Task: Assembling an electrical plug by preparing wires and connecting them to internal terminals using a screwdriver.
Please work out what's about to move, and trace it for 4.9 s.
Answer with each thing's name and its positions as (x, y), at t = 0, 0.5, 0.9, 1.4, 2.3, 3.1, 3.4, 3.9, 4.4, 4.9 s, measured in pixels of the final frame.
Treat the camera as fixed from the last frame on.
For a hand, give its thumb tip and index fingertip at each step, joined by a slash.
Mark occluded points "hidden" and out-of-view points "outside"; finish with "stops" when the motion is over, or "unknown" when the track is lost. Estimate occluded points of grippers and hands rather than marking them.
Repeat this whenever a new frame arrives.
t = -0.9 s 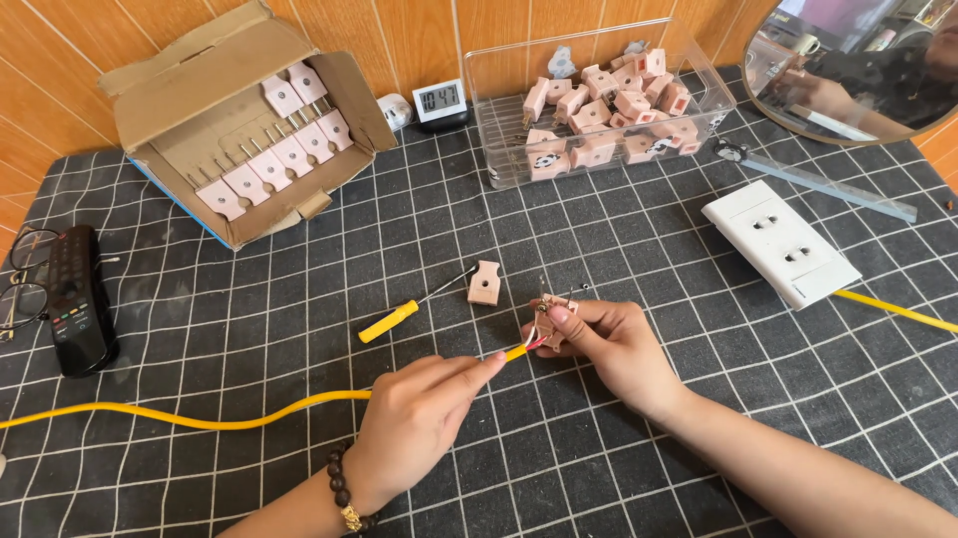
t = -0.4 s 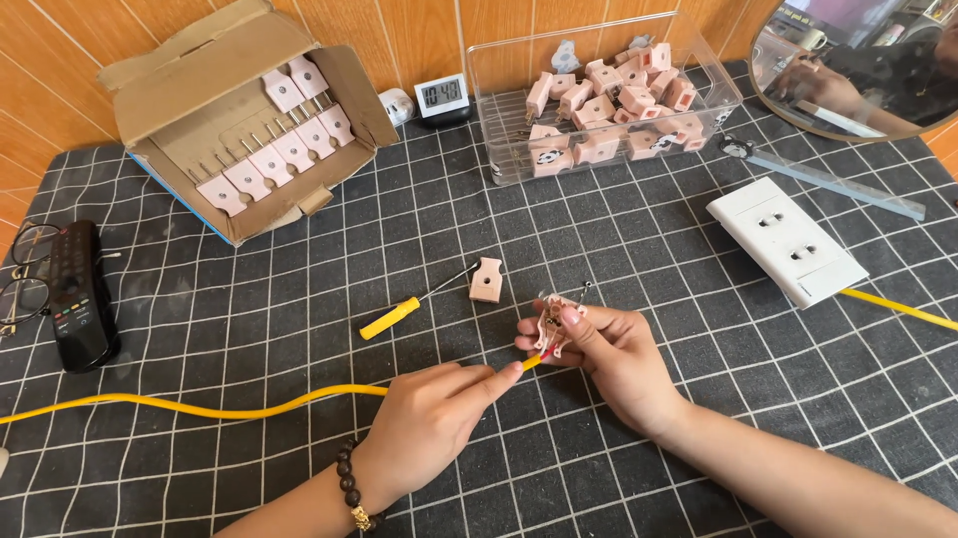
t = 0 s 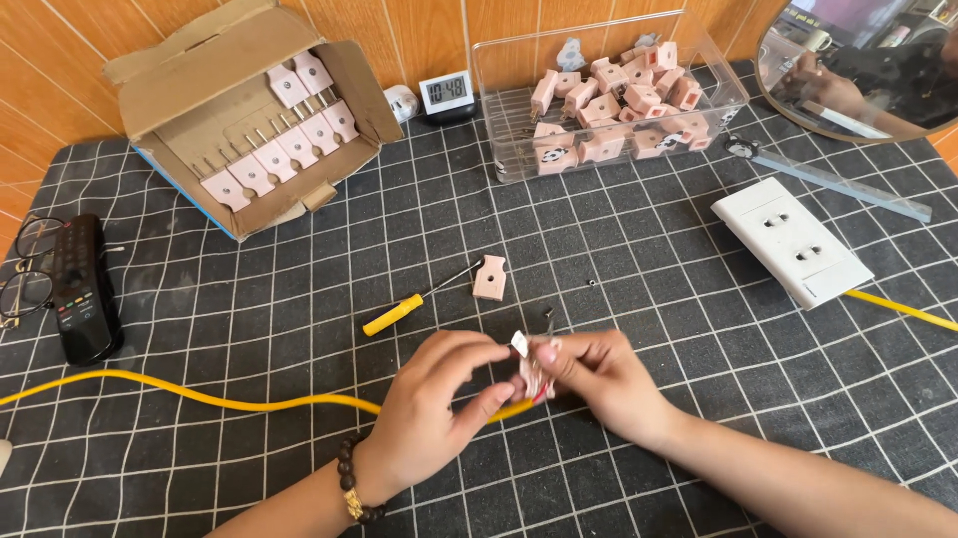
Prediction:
pink plug body with metal prongs: (539, 369) (530, 394) (526, 399) (522, 406) (519, 410) (546, 349) (544, 353) (539, 360) (538, 357) (556, 334)
yellow electrical cable: (275, 405) (268, 421) (268, 422) (266, 425) (265, 425) (272, 414) (272, 421) (271, 420) (273, 421) (289, 407)
left hand: (510, 390)/(506, 352) (509, 389)/(520, 371) (507, 385)/(507, 372) (509, 383)/(508, 377) (510, 380)/(507, 384) (491, 403)/(528, 381) (501, 418)/(530, 387) (497, 427)/(535, 391) (518, 424)/(539, 394) (531, 398)/(528, 400)
right hand: (539, 356)/(519, 383) (526, 369)/(510, 406) (520, 383)/(505, 412) (517, 395)/(502, 422) (506, 407)/(500, 425) (546, 337)/(523, 348) (542, 344)/(521, 346) (537, 352)/(524, 371) (533, 350)/(524, 370) (558, 319)/(536, 344)

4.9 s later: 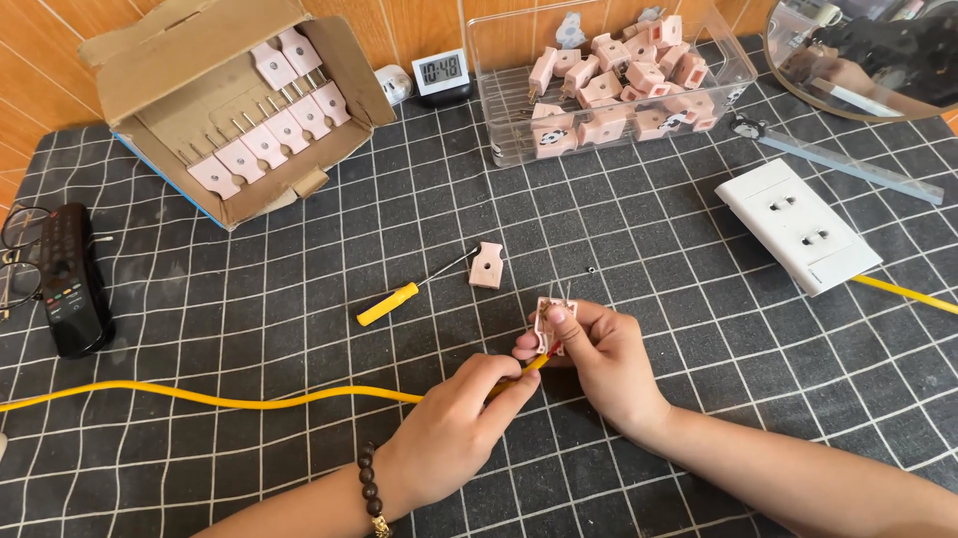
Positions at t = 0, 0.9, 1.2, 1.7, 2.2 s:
pink plug body with metal prongs: (554, 324) (534, 351) (536, 349) (536, 352) (529, 364)
pink plug cover: (485, 266) (480, 324) (458, 338) (469, 343) (513, 365)
yellow electrical cable: (281, 402) (266, 409) (264, 410) stops
left hand: (529, 390)/(526, 391) (480, 349)/(499, 318) (484, 348)/(459, 289) (484, 379)/(480, 323) (526, 401)/(519, 353)
right hand: (557, 310)/(533, 334) (526, 336)/(513, 358) (529, 337)/(522, 364) (527, 341)/(520, 366) (516, 357)/(514, 381)

